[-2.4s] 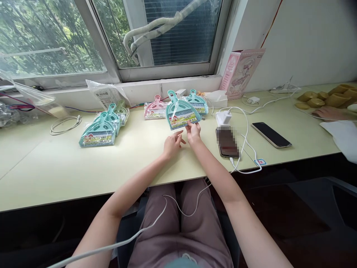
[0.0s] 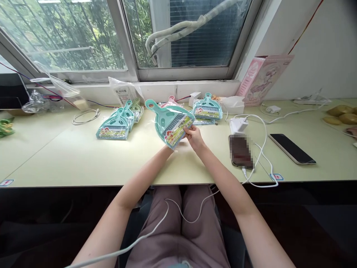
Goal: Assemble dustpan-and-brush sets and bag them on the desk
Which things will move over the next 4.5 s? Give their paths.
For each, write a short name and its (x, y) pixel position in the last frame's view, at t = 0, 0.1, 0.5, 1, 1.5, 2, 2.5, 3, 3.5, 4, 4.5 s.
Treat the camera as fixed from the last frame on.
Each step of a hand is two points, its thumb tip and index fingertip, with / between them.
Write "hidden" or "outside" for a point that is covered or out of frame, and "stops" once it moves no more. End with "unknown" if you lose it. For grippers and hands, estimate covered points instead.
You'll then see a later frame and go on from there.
bagged teal dustpan-and-brush set: (172, 124) (179, 118) (185, 117) (186, 118) (186, 118) (186, 119) (188, 118) (187, 117) (187, 118) (180, 115) (166, 117)
right hand: (182, 127)/(184, 125) (188, 125)/(190, 122) (193, 124)/(195, 120) (196, 123)/(197, 121) (200, 121)/(198, 122) (199, 122)/(196, 124) (200, 124)/(197, 124) (200, 125)/(196, 125) (199, 126)/(195, 126) (198, 124)/(193, 123) (187, 130)/(184, 121)

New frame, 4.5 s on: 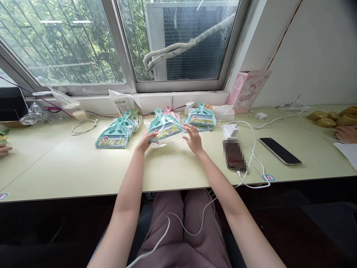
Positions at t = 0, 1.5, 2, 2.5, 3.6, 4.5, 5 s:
bagged teal dustpan-and-brush set: (165, 126) (177, 126) (177, 132) (178, 130) (181, 126) (181, 126) (178, 128)
left hand: (158, 134)/(157, 131) (172, 136)/(171, 132) (172, 139)/(170, 135) (167, 130)/(169, 127) (172, 130)/(171, 131) (171, 131)/(169, 133) (170, 131)/(168, 133)
right hand: (185, 137)/(181, 129) (193, 127)/(193, 125) (189, 134)/(188, 132) (192, 132)/(190, 130) (183, 135)/(194, 126) (184, 134)/(189, 129) (188, 132)/(188, 131)

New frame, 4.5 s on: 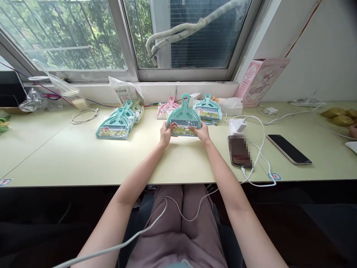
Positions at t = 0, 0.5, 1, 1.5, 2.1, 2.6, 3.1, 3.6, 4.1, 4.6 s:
bagged teal dustpan-and-brush set: (184, 119) (181, 121) (169, 126) (139, 125) (109, 124) (103, 128) stops
teal dustpan: (208, 108) (208, 108) (208, 108) (208, 108) (208, 108) (208, 108) (205, 111) (208, 120) (178, 122) (170, 122)
teal brush with blue bristles: (208, 107) (208, 107) (208, 107) (208, 107) (208, 107) (208, 107) (205, 110) (208, 120) (178, 121) (170, 122)
colorful printed label card: (209, 115) (209, 115) (209, 115) (209, 115) (209, 115) (209, 115) (204, 117) (211, 126) (181, 129) (172, 133)
clear plastic bag: (209, 110) (209, 110) (209, 110) (209, 110) (209, 110) (209, 110) (205, 113) (208, 121) (179, 123) (171, 124)
left hand: (174, 124)/(172, 126) (172, 124)/(170, 125) (162, 129)/(160, 125) unknown
right hand: (188, 128)/(193, 122) (192, 125)/(191, 124) (188, 128)/(185, 131) (188, 127)/(185, 134) (196, 124)/(193, 124) (217, 116)/(226, 113) (217, 116)/(219, 116) (227, 116)/(224, 115) (199, 118)/(196, 117) (176, 134)/(173, 130)

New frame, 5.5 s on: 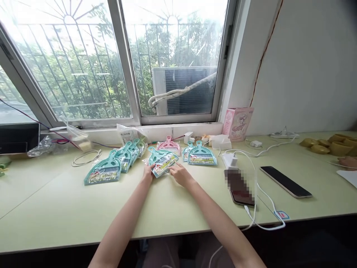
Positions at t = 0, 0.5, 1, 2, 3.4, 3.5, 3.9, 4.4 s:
teal dustpan: (161, 160) (158, 157) (167, 160) (172, 159) (176, 167) (183, 160) (181, 155) (162, 160)
teal brush with blue bristles: (161, 159) (158, 157) (167, 160) (172, 159) (177, 167) (183, 159) (181, 154) (163, 160)
colorful printed label card: (165, 166) (164, 162) (172, 167) (178, 165) (185, 166) (188, 162) (186, 159) (188, 167)
clear plastic bag: (161, 162) (159, 158) (167, 161) (170, 161) (153, 170) (137, 165) (132, 182) (132, 182)
left hand: (157, 165)/(154, 160) (155, 162)/(152, 158) (163, 163)/(161, 159) (159, 158)/(162, 161) (147, 160)/(147, 163) (127, 163)/(123, 162) (146, 157)/(143, 155) (156, 160)/(153, 159)
right hand: (172, 174)/(169, 176) (176, 166)/(173, 165) (180, 162)/(179, 167) (180, 162)/(183, 166) (184, 165)/(189, 166) (188, 160)/(193, 164) (185, 159)/(190, 163) (190, 165)/(188, 166)

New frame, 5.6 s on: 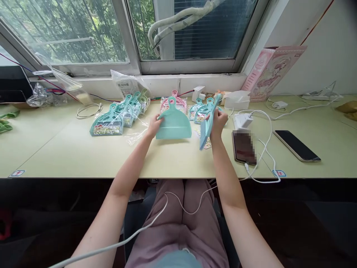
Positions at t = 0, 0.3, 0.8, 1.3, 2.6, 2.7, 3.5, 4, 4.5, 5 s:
teal dustpan: (173, 124) (179, 136) (177, 134) (174, 122) (183, 128) (183, 126) (180, 127) (174, 121) (166, 118) (166, 120)
teal brush with blue bristles: (209, 124) (206, 133) (205, 134) (203, 136) (183, 127) (183, 126) (180, 127) (174, 120) (166, 117) (166, 120)
colorful printed label card: (207, 144) (207, 144) (207, 144) (207, 144) (207, 144) (207, 144) (207, 144) (207, 144) (207, 144) (194, 138)
left hand: (164, 119)/(164, 119) (172, 124)/(173, 126) (169, 124)/(169, 126) (162, 115)/(162, 115) (178, 123)/(178, 119) (179, 123)/(179, 119) (175, 121)/(176, 120) (167, 117)/(166, 117) (160, 120)/(159, 119) (160, 122)/(158, 121)
right hand: (213, 107)/(206, 117) (211, 122)/(208, 122) (210, 123)/(207, 123) (210, 126)/(209, 126) (188, 118)/(187, 115) (189, 118)/(188, 115) (183, 119)/(184, 121) (193, 116)/(193, 122) (187, 133)/(186, 125) (186, 139)/(186, 131)

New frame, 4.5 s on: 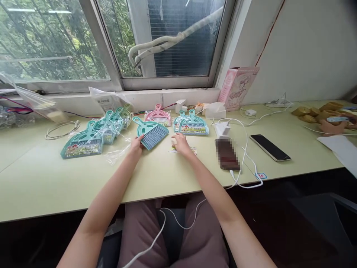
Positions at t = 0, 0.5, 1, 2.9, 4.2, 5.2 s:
teal dustpan: (151, 133) (151, 136) (151, 136) (159, 131) (163, 135) (161, 135)
teal brush with blue bristles: (151, 132) (151, 136) (151, 135) (159, 130) (164, 135) (162, 136)
colorful printed label card: (181, 150) (176, 153) (174, 154) (164, 138) (170, 126) (171, 129)
left hand: (144, 136)/(144, 135) (144, 138)/(143, 137) (144, 138)/(142, 137) (153, 132)/(149, 128) (160, 144)/(158, 131) (157, 141)/(154, 131)
right hand: (173, 147)/(172, 139) (172, 154)/(172, 145) (170, 154)/(169, 152) (170, 135)/(173, 137) (179, 125)/(180, 131) (179, 126)/(180, 130)

